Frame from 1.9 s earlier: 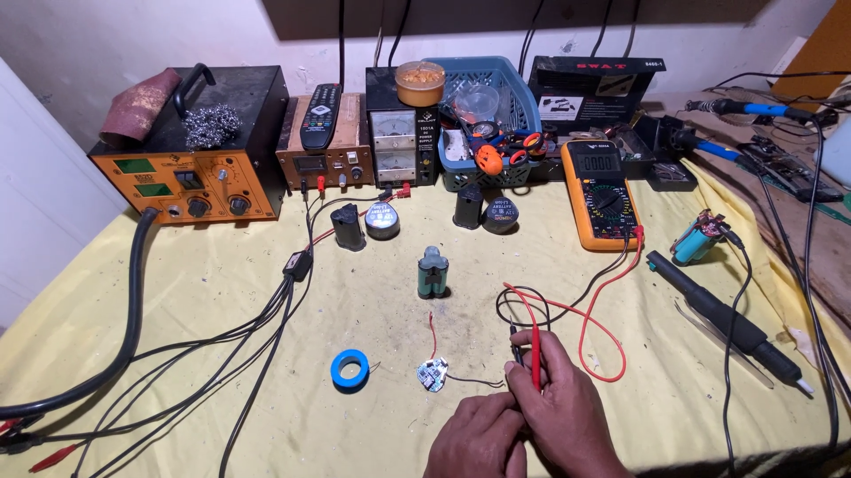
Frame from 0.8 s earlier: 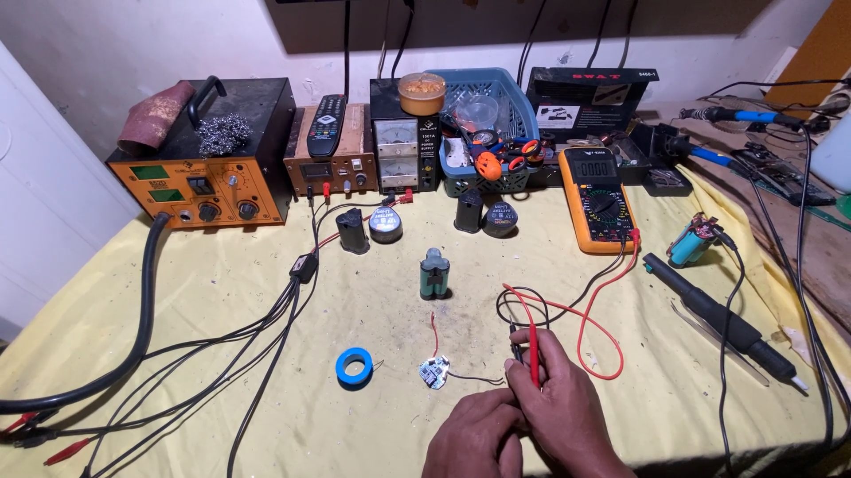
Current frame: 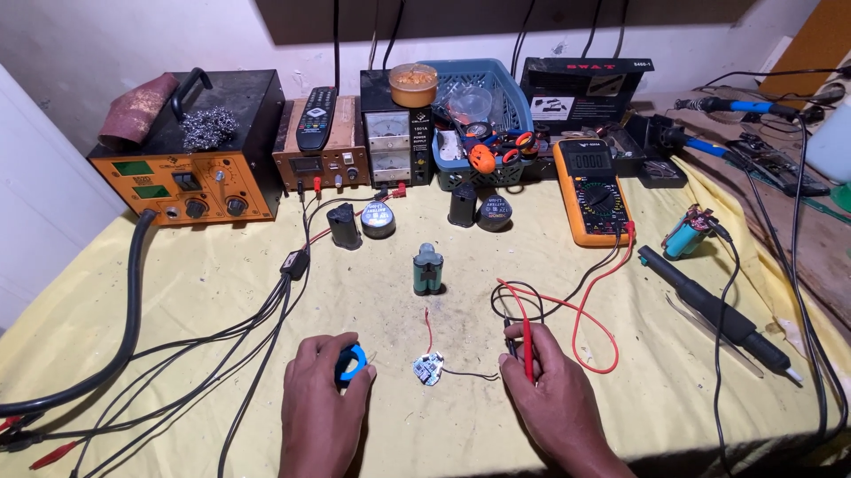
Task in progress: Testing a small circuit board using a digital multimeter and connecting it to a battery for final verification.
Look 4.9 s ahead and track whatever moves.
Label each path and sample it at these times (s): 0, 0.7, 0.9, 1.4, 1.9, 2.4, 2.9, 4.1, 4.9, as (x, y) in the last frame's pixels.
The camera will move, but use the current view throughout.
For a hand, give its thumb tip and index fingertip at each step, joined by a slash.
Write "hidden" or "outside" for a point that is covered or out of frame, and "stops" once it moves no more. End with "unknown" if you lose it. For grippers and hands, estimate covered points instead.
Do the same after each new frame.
blue solder wire spool: (350, 364) (345, 347) (327, 342) (317, 357) (327, 352) (319, 353) (334, 350) stops
small circuit board with two wires: (427, 369) (427, 369) (427, 369) (427, 369) (427, 369) (427, 369) (427, 369) (418, 362) (407, 357)
left hand: (366, 366)/(355, 339) (367, 339)/(358, 330) (344, 326)/(344, 326) (325, 336)/(341, 345) (352, 326)/(354, 339) (340, 327)/(347, 343) (357, 340)/(347, 329) (434, 375)/(415, 353) (415, 362)/(410, 349)

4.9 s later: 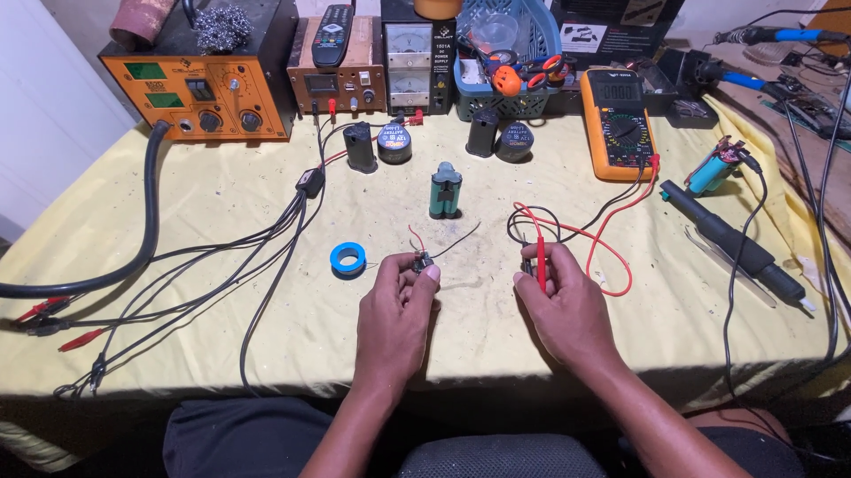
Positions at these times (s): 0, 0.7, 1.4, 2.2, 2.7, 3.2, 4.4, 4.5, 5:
small circuit board with two wires: (423, 264) (399, 268) (413, 259) (430, 270) (427, 268) (419, 271) (399, 285) stops
left hand: (432, 266)/(425, 261) (386, 271)/(413, 263) (402, 259)/(414, 251) (439, 275)/(426, 272) (439, 274)/(418, 262) (422, 290)/(415, 258) (422, 282)/(407, 266) (418, 283)/(407, 255) (422, 282)/(419, 255)

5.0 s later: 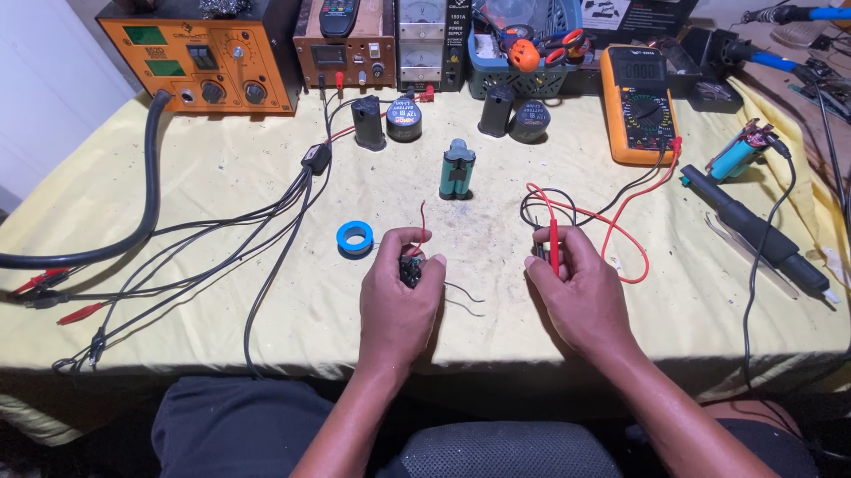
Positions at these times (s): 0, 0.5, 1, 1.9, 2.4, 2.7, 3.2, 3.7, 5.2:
small circuit board with two wires: (411, 270) (403, 257) (412, 258) (405, 258) (410, 260) (407, 260) (400, 256) (399, 253) (426, 252)
left hand: (433, 262)/(429, 235) (421, 239)/(430, 245) (448, 249)/(425, 232) (430, 245)/(425, 239) (437, 247)/(433, 249) (431, 247)/(438, 262) (423, 251)/(425, 244) (420, 245)/(418, 244) (407, 232)/(443, 221)

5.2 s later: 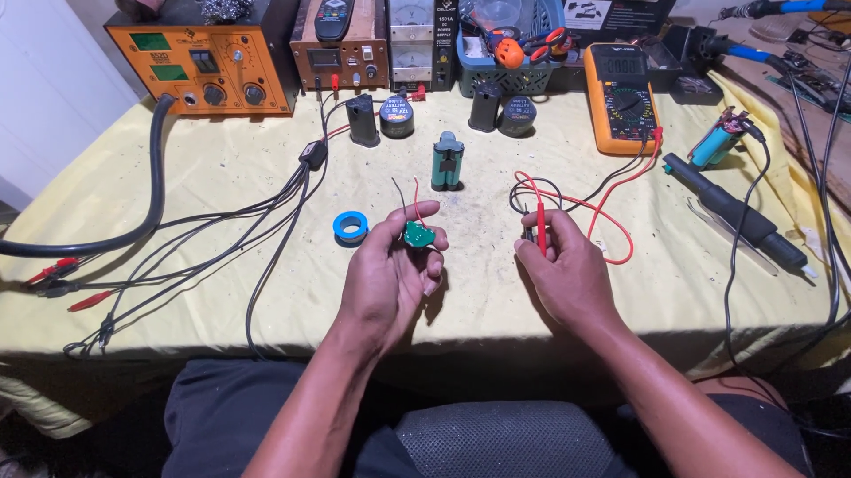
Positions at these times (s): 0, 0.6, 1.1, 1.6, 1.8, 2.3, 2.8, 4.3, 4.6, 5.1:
red multimeter probe: (541, 228) (541, 231) (541, 229) (562, 216) (576, 214) (549, 255) (504, 235) (476, 267) stops
left hand: (399, 216)/(434, 207) (395, 225)/(420, 233) (389, 222)/(422, 236) (392, 219)/(426, 226) (404, 215)/(435, 220) (402, 216)/(432, 225) (406, 227)/(431, 224) (411, 224)/(429, 211) stops
right hand: (524, 247)/(523, 227) (524, 247)/(521, 228) (525, 245)/(522, 228) (547, 215)/(535, 230) (555, 191)/(548, 214) (543, 211)/(538, 236) (495, 229)/(483, 217) (463, 270)/(442, 252) stops

